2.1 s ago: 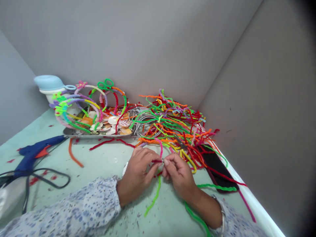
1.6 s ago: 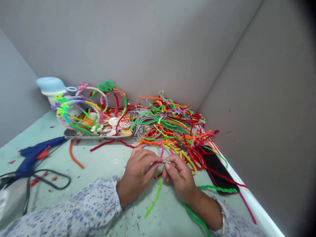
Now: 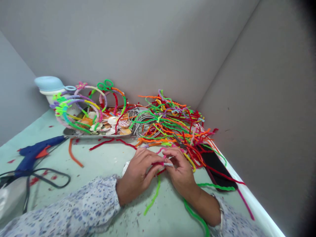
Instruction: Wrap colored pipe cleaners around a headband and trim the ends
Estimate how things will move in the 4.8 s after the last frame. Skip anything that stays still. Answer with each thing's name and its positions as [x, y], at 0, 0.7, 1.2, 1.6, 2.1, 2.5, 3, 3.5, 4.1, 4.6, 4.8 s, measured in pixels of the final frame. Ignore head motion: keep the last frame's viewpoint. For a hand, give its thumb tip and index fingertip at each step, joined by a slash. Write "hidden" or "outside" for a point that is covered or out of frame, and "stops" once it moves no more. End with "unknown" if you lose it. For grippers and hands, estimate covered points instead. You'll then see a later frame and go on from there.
thin headband partly wrapped in pipe cleaners: [167, 164] [166, 160] [162, 155] [159, 149] [159, 154] [157, 146] [160, 158] [161, 159] stops
pink pipe cleaner: [161, 151] [160, 159] [165, 171] [166, 166] [164, 171] [164, 177] [164, 173] [166, 177] [168, 181] stops
left hand: [160, 167]/[166, 161] [158, 162]/[162, 159] [154, 157]/[158, 157] [150, 152]/[154, 151] [153, 154]/[156, 156] [153, 156]/[155, 160] [156, 157]/[158, 161] [158, 160]/[159, 165] [158, 161]/[160, 166] [158, 164]/[160, 168] [157, 164]/[161, 165]
right hand: [165, 159]/[163, 154] [165, 159]/[163, 157] [166, 160]/[162, 156] [168, 159]/[156, 164] [163, 162]/[160, 158] [162, 164]/[158, 166] [164, 162]/[161, 164] [164, 158]/[164, 166] [164, 158]/[163, 160] stops

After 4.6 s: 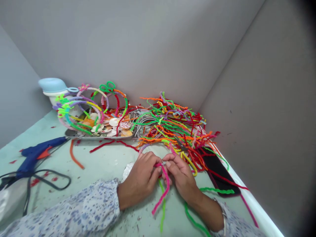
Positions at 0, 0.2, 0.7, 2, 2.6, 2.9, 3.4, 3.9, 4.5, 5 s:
pink pipe cleaner: [167, 184] [167, 185] [169, 184] [168, 180] [158, 163] [157, 162] [163, 159] [165, 156] [162, 157] [163, 154]
left hand: [159, 168]/[161, 171] [158, 168]/[162, 168] [158, 166]/[162, 164] [158, 166]/[159, 167] [159, 165]/[157, 172] [161, 166]/[156, 172] [160, 169]/[158, 173] [159, 169]/[159, 174] [159, 166]/[159, 169] [158, 166]/[161, 168]
right hand: [166, 161]/[164, 162] [166, 161]/[164, 162] [166, 162]/[163, 161] [164, 162]/[162, 164] [163, 164]/[162, 166] [162, 165]/[161, 167] [160, 163]/[161, 168] [161, 163]/[163, 168] [164, 159]/[165, 171] [166, 157]/[167, 170]

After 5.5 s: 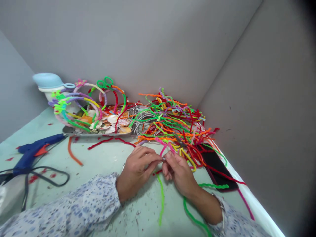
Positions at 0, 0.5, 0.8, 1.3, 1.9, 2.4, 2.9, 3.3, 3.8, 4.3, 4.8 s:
pink pipe cleaner: [164, 146] [165, 139] [164, 139] [164, 141] [165, 143] [165, 149] [163, 157] [162, 159] [162, 163] [162, 165] [164, 168]
right hand: [166, 153]/[166, 166] [166, 154]/[166, 166] [166, 154]/[165, 165] [166, 154]/[165, 165] [166, 154]/[166, 167] [170, 151]/[162, 149] [169, 155]/[165, 149] [166, 157]/[163, 148] [163, 159]/[162, 159] stops

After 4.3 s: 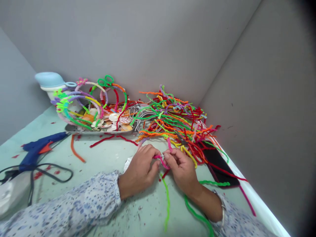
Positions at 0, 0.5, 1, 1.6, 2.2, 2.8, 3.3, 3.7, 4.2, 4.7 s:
pink pipe cleaner: [163, 161] [165, 164] [169, 168] [170, 158] [171, 158] [167, 152] [162, 148] [158, 145] [163, 146] [160, 142]
left hand: [159, 160]/[161, 161] [160, 159]/[160, 159] [160, 158]/[160, 159] [159, 158]/[158, 163] [160, 156]/[158, 162] [159, 154]/[155, 162] stops
right hand: [166, 155]/[164, 158] [166, 155]/[163, 157] [165, 154]/[163, 158] [164, 157]/[163, 162] [165, 156]/[164, 161] [175, 151]/[175, 161] [165, 159]/[164, 160] [164, 159]/[163, 163] [166, 157]/[164, 160] [165, 159]/[161, 162]

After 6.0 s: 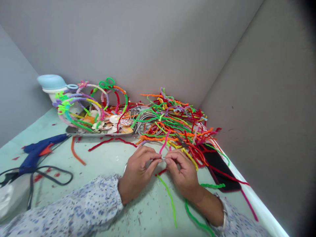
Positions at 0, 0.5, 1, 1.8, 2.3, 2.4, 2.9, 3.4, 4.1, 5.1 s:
pink pipe cleaner: [165, 142] [167, 148] [168, 149] [168, 151] [167, 154] [170, 152] [171, 158] [173, 166] [173, 171] [173, 168]
left hand: [159, 159]/[162, 158] [159, 160]/[161, 160] [159, 159]/[161, 159] [157, 156]/[159, 157] [155, 154]/[158, 157] [157, 155]/[159, 159] [158, 156]/[160, 162] [157, 157]/[161, 160] [160, 158]/[161, 166] [162, 163]/[161, 164]
right hand: [168, 159]/[165, 162] [167, 159]/[164, 161] [167, 159]/[164, 160] [168, 157]/[167, 155] [165, 158]/[160, 152] [165, 158]/[161, 152] [166, 162]/[161, 162] [164, 163]/[161, 162] [166, 163]/[163, 161] [165, 161]/[164, 163]

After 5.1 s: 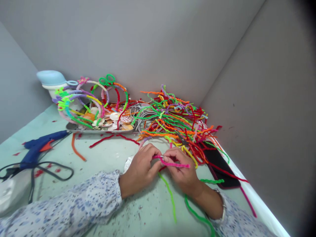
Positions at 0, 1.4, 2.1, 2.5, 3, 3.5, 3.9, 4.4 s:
pink pipe cleaner: [173, 165] [168, 145] [166, 147] [166, 145] [168, 145] [168, 145] [169, 147] [170, 147]
left hand: [163, 160]/[161, 161] [162, 157]/[160, 162] [158, 154]/[157, 162] [159, 154]/[160, 158] [160, 156]/[164, 154] [161, 156]/[164, 152] [161, 157]/[165, 154] [159, 155]/[161, 156]

